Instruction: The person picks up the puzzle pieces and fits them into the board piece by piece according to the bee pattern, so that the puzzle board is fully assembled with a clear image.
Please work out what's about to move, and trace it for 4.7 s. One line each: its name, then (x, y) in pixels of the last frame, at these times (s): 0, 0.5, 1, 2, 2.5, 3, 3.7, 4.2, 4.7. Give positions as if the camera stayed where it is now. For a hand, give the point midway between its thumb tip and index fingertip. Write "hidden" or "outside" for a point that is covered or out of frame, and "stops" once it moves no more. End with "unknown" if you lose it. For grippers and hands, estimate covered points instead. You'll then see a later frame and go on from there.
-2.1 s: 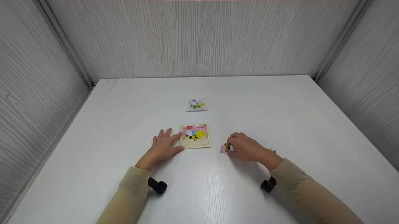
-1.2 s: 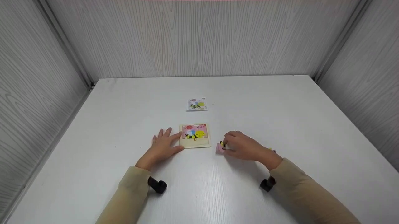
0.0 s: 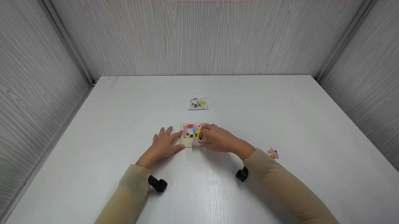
pink puzzle piece with bee tail: (197, 141) (190, 139) stops
right hand: (199, 140) (191, 137) (189, 138) (186, 138) (186, 139) (185, 139) (186, 138) (186, 138) (190, 137)

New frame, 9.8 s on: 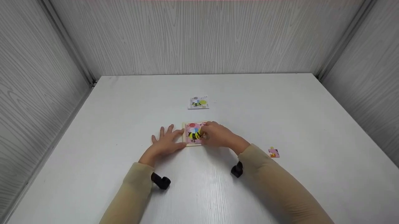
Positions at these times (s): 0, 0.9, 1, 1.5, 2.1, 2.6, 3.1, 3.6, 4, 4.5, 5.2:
right hand: (199, 137) (196, 138) (196, 138) (195, 137) (195, 139) (196, 143) (209, 138) (235, 139) (253, 143) (268, 147) (274, 152)

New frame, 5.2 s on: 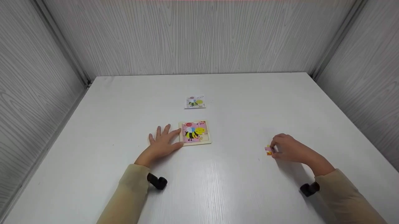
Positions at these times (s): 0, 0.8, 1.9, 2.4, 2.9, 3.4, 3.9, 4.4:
pink puzzle piece with orange patch: (270, 151) (254, 143) (213, 136) (204, 137) stops
right hand: (270, 150) (254, 141) (213, 135) (204, 135) stops

